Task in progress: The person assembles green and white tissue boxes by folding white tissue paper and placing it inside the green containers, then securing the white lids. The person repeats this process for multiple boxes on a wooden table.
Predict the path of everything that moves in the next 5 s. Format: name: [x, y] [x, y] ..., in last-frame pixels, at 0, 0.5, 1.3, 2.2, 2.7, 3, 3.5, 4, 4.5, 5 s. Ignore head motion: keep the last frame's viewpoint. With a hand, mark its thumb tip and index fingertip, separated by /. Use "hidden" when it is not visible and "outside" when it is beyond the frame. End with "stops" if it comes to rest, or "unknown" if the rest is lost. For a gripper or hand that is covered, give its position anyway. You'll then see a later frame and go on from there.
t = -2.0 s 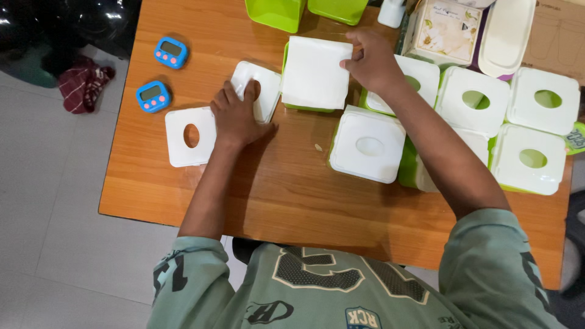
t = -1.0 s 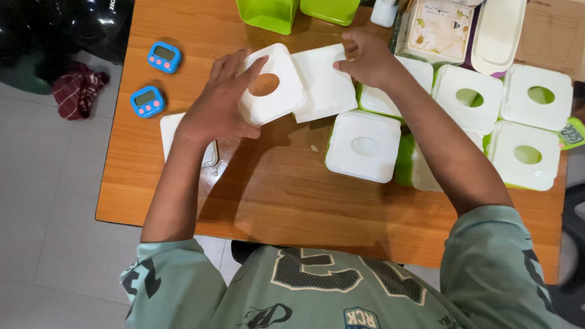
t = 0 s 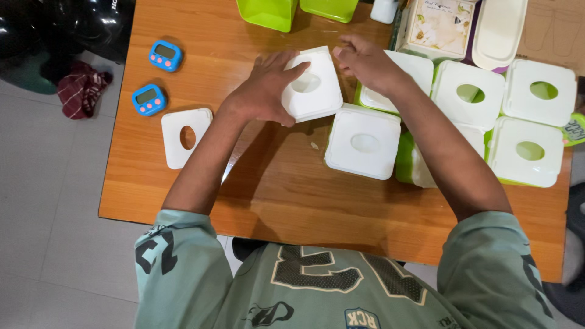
white lid with oval hole: [307, 84] [307, 83] [305, 82] [305, 80] [304, 78] [303, 78] [304, 70] [315, 60] [332, 59] [333, 62]
green plastic box: hidden hidden hidden hidden [305, 100] [304, 99] [305, 93] [314, 82] [327, 81] [330, 84]
folded white tissue paper: [318, 86] [318, 86] [310, 91] [308, 83] [304, 76] [303, 75] [304, 67] [315, 57] [332, 56] [333, 60]
left hand: [288, 126]/[307, 64] [287, 127]/[305, 65] [286, 124]/[304, 63] [281, 121]/[305, 62] [287, 116]/[299, 59] [285, 85]/[269, 54] [281, 69]/[270, 46] [304, 71]/[297, 46] [319, 70]/[314, 44] [320, 75]/[304, 40]
right hand: [337, 51]/[340, 39] [328, 77]/[327, 51] [323, 85]/[318, 55] [322, 82]/[319, 48] [324, 82]/[321, 50] [324, 82]/[323, 50] [327, 77]/[328, 47] [344, 73]/[349, 42] [355, 79]/[371, 41] [360, 96]/[380, 58]

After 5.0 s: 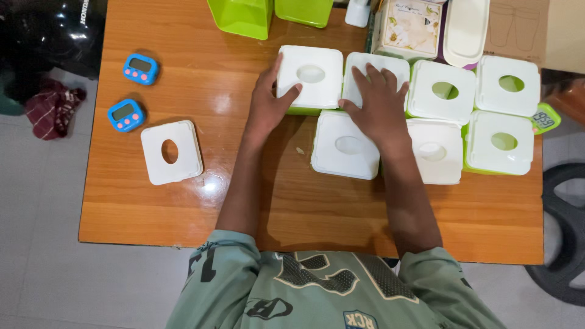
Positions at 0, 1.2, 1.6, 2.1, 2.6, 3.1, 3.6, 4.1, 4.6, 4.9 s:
green plastic box: [240, 16] [240, 16] [240, 16] [240, 16] [240, 16] [240, 16] [240, 16] outside outside outside
left hand: [298, 88]/[281, 54] [293, 97]/[275, 62] [294, 96]/[273, 61] [291, 93]/[275, 61] [286, 92]/[271, 62] [244, 130]/[215, 101] [244, 90]/[220, 55] [240, 22]/outside [235, 12]/outside [222, 7]/outside
right hand: [340, 106]/[356, 69] [340, 109]/[358, 75] [352, 107]/[369, 77] [404, 80]/[427, 53] [362, 106]/[393, 70] [289, 147]/[286, 92] [279, 111]/[276, 49] [281, 118]/[277, 53] [278, 124]/[273, 54] [277, 123]/[273, 53]

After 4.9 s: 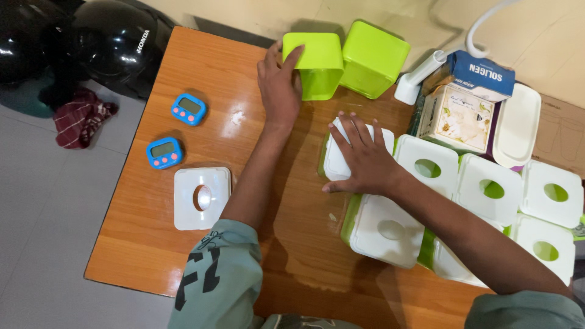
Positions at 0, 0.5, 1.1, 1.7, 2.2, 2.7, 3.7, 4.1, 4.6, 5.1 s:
green plastic box: [313, 65] [311, 70] [306, 104] [282, 125] [285, 135] [281, 134] [277, 147] [277, 151] [277, 161] [275, 170]
left hand: [294, 74]/[301, 47] [286, 78]/[292, 47] [278, 106]/[286, 72] [250, 126]/[250, 105] [273, 154]/[266, 122] [275, 175]/[288, 167] [286, 189]/[287, 159] [280, 197]/[280, 179] [248, 203]/[224, 174] [231, 204]/[201, 183]
right hand: [323, 190]/[334, 125] [325, 191]/[335, 127] [330, 197]/[339, 130] [329, 202]/[344, 133] [329, 206]/[342, 138] [373, 187]/[393, 135] [332, 224]/[355, 171] [292, 226]/[311, 175] [295, 213]/[299, 194] [308, 207]/[299, 203]

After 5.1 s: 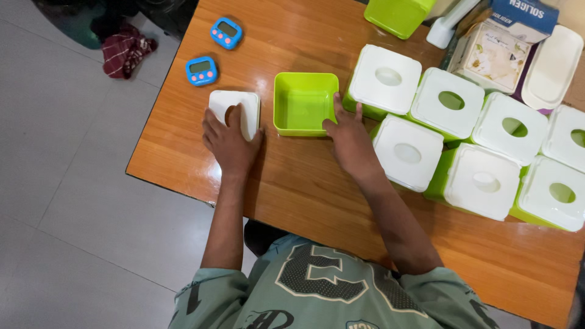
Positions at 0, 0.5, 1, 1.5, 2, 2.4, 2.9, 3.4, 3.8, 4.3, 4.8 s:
white lid with oval hole: [233, 115] [233, 121] [240, 122] [247, 118] stops
white lid with oval hole: [513, 128] [513, 128] [513, 128] [513, 128] [513, 128] [523, 117] [524, 120] [548, 100] [526, 56] [523, 56] [519, 60]
left hand: [262, 131]/[236, 105] [251, 152]/[223, 103] [265, 141]/[228, 106] [373, 107]/[369, 66] [485, 115]/[511, 89] [512, 128]/[514, 115] [519, 140]/[519, 120] [543, 120]/[537, 101] [519, 81]/[514, 62] [517, 79]/[510, 60] [514, 83]/[508, 67]
right hand: [337, 135]/[328, 130] [336, 131]/[326, 125] [335, 131]/[328, 118] [438, 135]/[459, 110] [527, 153]/[553, 135] [526, 155]/[549, 135] [534, 149]/[570, 127] outside [553, 115]/[560, 106] [500, 117]/[506, 97] [506, 96]/[500, 98]

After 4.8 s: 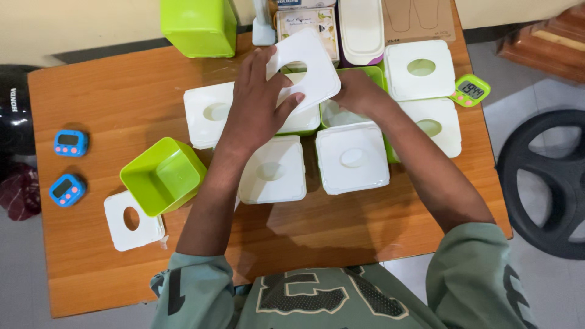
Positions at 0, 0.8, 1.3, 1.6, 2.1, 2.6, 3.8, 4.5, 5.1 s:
white lid with oval hole: [298, 71] [296, 72] [300, 73] [302, 72] [328, 71] [357, 87] stops
white tissue paper sheet: [342, 112] [351, 102] [374, 91] [406, 82] [505, 71] [551, 67] [502, 86] [471, 92] [476, 90]
left hand: [301, 98]/[288, 85] [299, 100]/[285, 90] [302, 101]/[289, 89] [305, 98]/[291, 86] [331, 90]/[315, 80] [357, 121]/[343, 95] [360, 116]/[354, 67] [350, 123]/[350, 72] [355, 119]/[354, 72]
right hand: [324, 92]/[325, 92] [353, 80]/[352, 77] [401, 48]/[402, 48] [424, 34]/[447, 30] [517, 8]/[543, 8] [568, 23]/outside [505, 36]/[527, 42] [508, 46]/[522, 52] [517, 41]/[532, 47]

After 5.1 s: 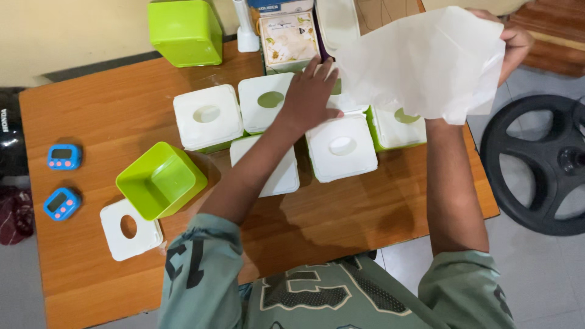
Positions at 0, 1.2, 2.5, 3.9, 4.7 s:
white lid with oval hole: [335, 88] [333, 106] stops
white tissue paper sheet: [420, 66] [407, 83] [393, 91] [288, 163] [216, 190]
left hand: [339, 116]/[334, 71] [332, 179]/[336, 130] [279, 131]/[290, 89] [290, 202]/[273, 150] [183, 251]/[158, 231]
right hand: [477, 30]/[492, 35] [437, 57]/[465, 57] [424, 54]/[463, 30] [302, 208]/[310, 121] [260, 183]/[247, 155]

